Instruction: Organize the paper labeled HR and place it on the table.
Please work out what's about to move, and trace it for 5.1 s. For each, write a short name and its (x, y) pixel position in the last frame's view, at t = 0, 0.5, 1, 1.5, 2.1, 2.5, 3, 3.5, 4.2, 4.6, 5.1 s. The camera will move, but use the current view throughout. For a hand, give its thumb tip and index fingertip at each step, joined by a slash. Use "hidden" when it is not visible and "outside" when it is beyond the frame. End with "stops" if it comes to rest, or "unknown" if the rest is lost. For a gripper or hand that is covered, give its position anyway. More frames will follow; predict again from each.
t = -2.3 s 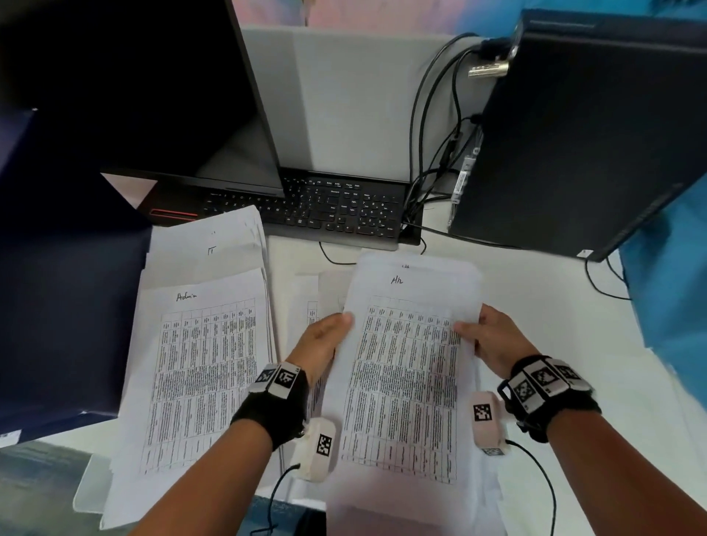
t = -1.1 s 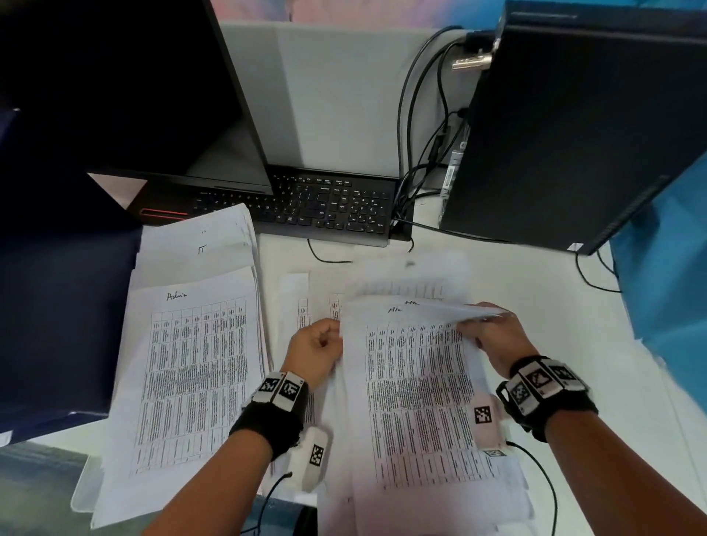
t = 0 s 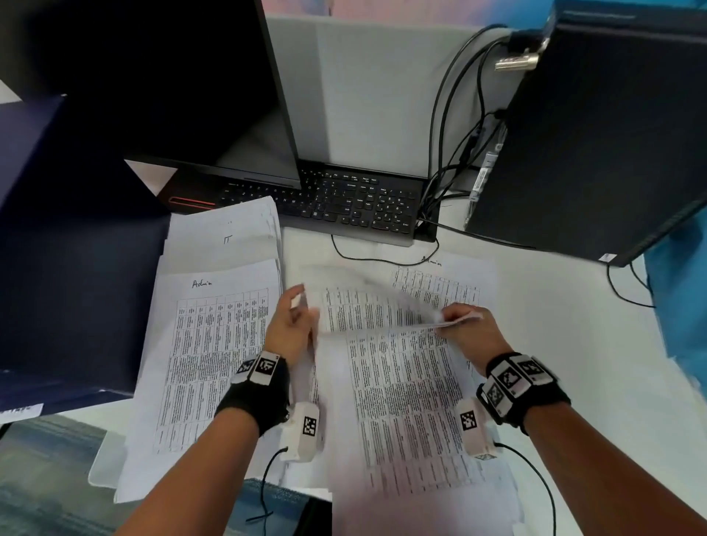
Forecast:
stack of papers labeled HR: (411, 403) (410, 403) (409, 404) (413, 406) (398, 394) (379, 348) (361, 218) (343, 251) (364, 293) stops
left hand: (311, 310)/(305, 287) (310, 284)/(310, 264) (313, 295)/(319, 274) (306, 311)/(323, 299) (323, 306)/(303, 291) (322, 310)/(319, 301) (290, 244)/(272, 227) (277, 243)/(273, 243) (243, 303)/(227, 280) (279, 305)/(253, 294) (226, 302)/(221, 313)
right hand: (434, 329)/(431, 322) (432, 331)/(431, 326) (434, 328)/(433, 322) (436, 328)/(433, 315) (429, 320)/(436, 300) (434, 296)/(432, 282) (411, 242)/(417, 208) (400, 277)/(398, 268) (422, 321)/(414, 319) stops

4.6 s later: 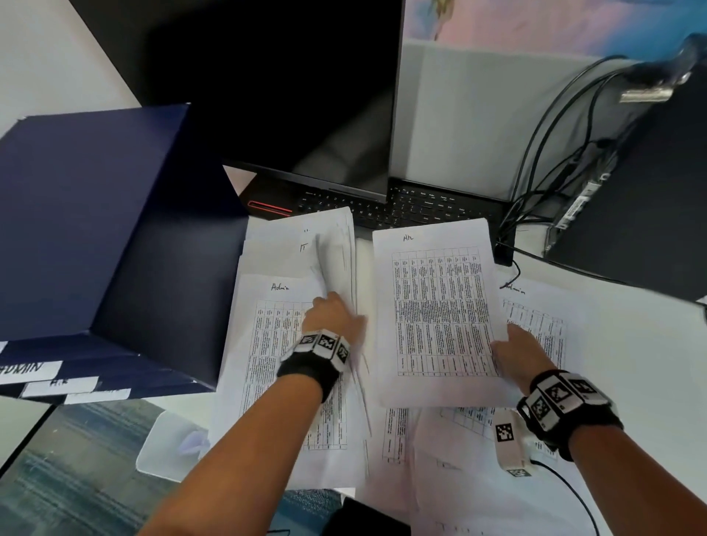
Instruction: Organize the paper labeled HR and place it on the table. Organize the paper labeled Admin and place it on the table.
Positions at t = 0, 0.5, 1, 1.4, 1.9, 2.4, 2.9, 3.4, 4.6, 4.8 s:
stack of papers labeled HR: (440, 314) (439, 315) (400, 290) (326, 280) hidden hidden hidden hidden hidden hidden
stack of papers labeled Admin: (486, 418) (486, 418) (486, 418) (486, 418) (486, 418) (506, 376) (533, 400) (572, 449) (548, 429) (544, 439)
thick staggered pile of labeled papers: (289, 348) (291, 344) (280, 342) (274, 339) (296, 337) (291, 347) stops
left hand: (358, 316)/(331, 302) (308, 308)/(305, 318) (281, 313)/(270, 321) (272, 300)/(261, 310) (329, 300)/(327, 309) (406, 329)/(399, 315) (448, 397)/(422, 367) (452, 381)/(441, 358) (455, 351)/(460, 339) (452, 362)/(463, 359)
right hand: (500, 346)/(493, 340) (499, 345)/(493, 342) (456, 323)/(452, 318) (364, 300)/(366, 291) (381, 302)/(376, 291) (522, 356)/(558, 335) (587, 376)/(588, 371) (571, 391)/(589, 390) (548, 375)/(563, 375) (545, 371)/(560, 355)

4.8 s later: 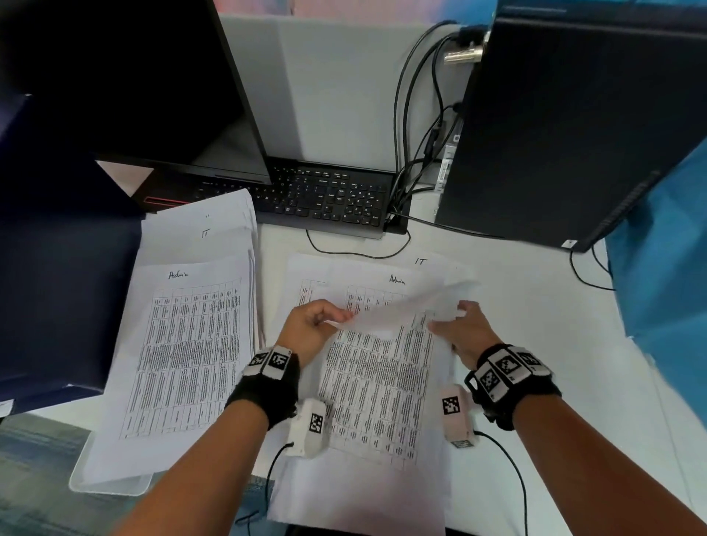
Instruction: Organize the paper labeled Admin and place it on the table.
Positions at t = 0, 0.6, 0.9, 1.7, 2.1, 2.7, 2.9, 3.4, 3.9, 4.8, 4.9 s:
stack of papers labeled Admin: (378, 381) (387, 386) (387, 387) (381, 396) (381, 398) (390, 402) (393, 403) (392, 406) stops
left hand: (338, 330)/(344, 324) (321, 318)/(328, 319) (325, 310)/(321, 312) (314, 267)/(318, 269) (332, 269)/(326, 267) (355, 316)/(347, 289) (352, 297)/(346, 294) (338, 279)/(325, 301) (329, 276)/(322, 285) (338, 298)/(308, 280) (350, 310)/(314, 283)
right hand: (426, 325)/(441, 309) (433, 324)/(434, 310) (443, 317)/(442, 311) (437, 325)/(436, 316) (439, 327)/(438, 318) (442, 327)/(441, 315) (441, 328)/(440, 317) (439, 330)/(437, 319) (441, 330)/(439, 323) (442, 331)/(437, 320) (443, 330)/(437, 316)

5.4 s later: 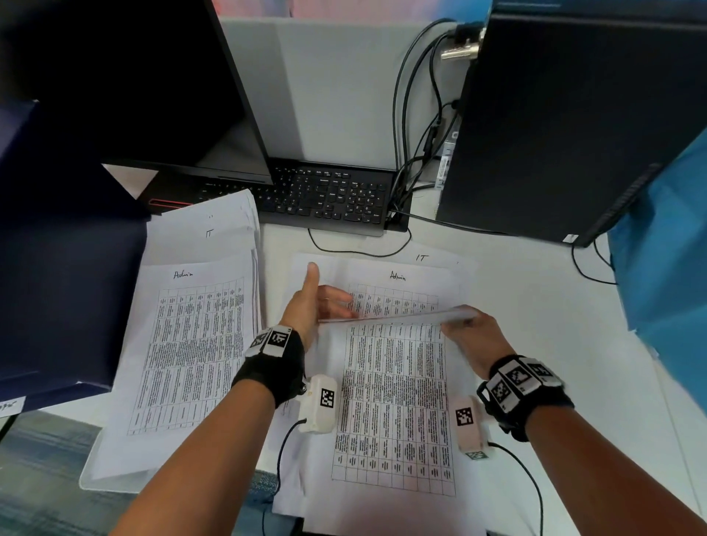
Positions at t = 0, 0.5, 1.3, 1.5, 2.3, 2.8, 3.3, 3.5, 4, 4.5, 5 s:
stack of papers labeled Admin: (394, 403) (395, 403) (412, 408) (416, 407) (395, 401) (392, 404) (389, 356) (386, 344) (370, 238) (382, 235) (346, 225)
left hand: (316, 265)/(350, 301) (351, 307)/(354, 299) (343, 310)/(346, 296) (348, 317)/(352, 307) (320, 321)/(329, 317) (328, 311)/(334, 316) (338, 292)/(325, 286) (326, 283)/(326, 283) (302, 243)/(293, 227) (316, 244)/(291, 233) (278, 239)/(281, 228)
right hand: (444, 328)/(442, 319) (439, 329)/(439, 320) (454, 342)/(456, 332) (451, 335)/(461, 324) (453, 331)/(448, 327) (447, 334)/(443, 318) (454, 298)/(448, 287) (442, 294)/(440, 288) (445, 219)/(456, 201) (442, 259)/(443, 249) (408, 239)/(408, 223)

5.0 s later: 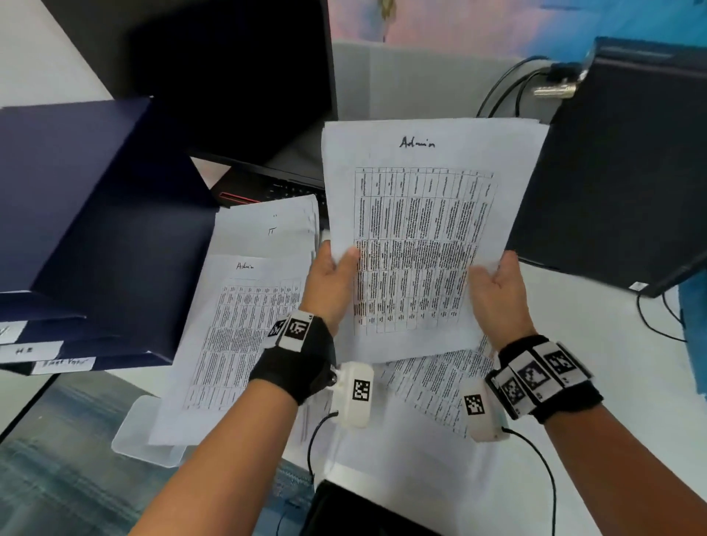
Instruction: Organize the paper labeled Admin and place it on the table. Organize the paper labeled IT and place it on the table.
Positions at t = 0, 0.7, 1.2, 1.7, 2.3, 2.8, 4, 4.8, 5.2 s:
stack of papers labeled Admin: (420, 243) (257, 338) (255, 348) (234, 347) stops
stack of papers labeled IT: (425, 392) (425, 392) (425, 392) (425, 392) (444, 355) (465, 394) (449, 384) (432, 392) (448, 397)
left hand: (353, 248)/(356, 237) (198, 344)/(209, 316) (245, 348)/(234, 313) (317, 315)/(309, 292) (389, 347)/(391, 313) (385, 322)/(373, 319) (367, 323)/(364, 309) (352, 291)/(351, 284) (371, 293)/(392, 309)
right hand: (477, 265)/(478, 249) (314, 332)/(305, 331) (305, 345)/(308, 338) (413, 327)/(411, 332) (500, 335)/(516, 328) (514, 362)/(508, 369) (484, 322)/(482, 317) (465, 333)/(466, 327) (479, 340)/(475, 324)

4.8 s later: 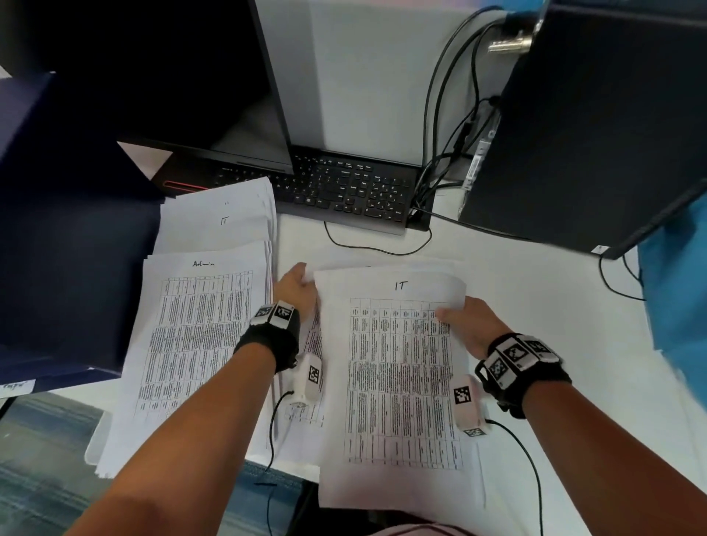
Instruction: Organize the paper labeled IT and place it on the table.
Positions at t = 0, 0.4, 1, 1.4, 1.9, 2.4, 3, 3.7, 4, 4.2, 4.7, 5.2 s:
stack of papers labeled Admin: (193, 348) (193, 348) (193, 348) (193, 348) (193, 348) (193, 348) (193, 348) (194, 346) (190, 342) (180, 349) (190, 350) (179, 353)
stack of papers labeled IT: (398, 381) (412, 388) (439, 402) (443, 387) (383, 308) (345, 203) (321, 249) (344, 292) stops
thick staggered pile of labeled papers: (218, 221) (218, 221) (218, 221) (218, 221) (218, 221) (218, 221) (218, 221) (218, 221) (218, 221) (218, 221) (218, 231) (224, 253)
left hand: (314, 279)/(314, 272) (332, 281)/(355, 296) (359, 316)/(356, 287) (367, 315)/(372, 309) (333, 264)/(325, 248) (285, 213)/(271, 191) (271, 235)/(257, 225) (271, 300)/(233, 285) (220, 300)/(220, 302) (199, 309)/(172, 275) (266, 302)/(239, 288) (211, 307)/(208, 272)
right hand: (434, 312)/(435, 305) (447, 319)/(442, 303) (466, 332)/(468, 324) (471, 313)/(476, 303) (429, 271)/(436, 258) (420, 211)/(435, 184) (391, 254)/(387, 244) (398, 300)/(395, 296) stops

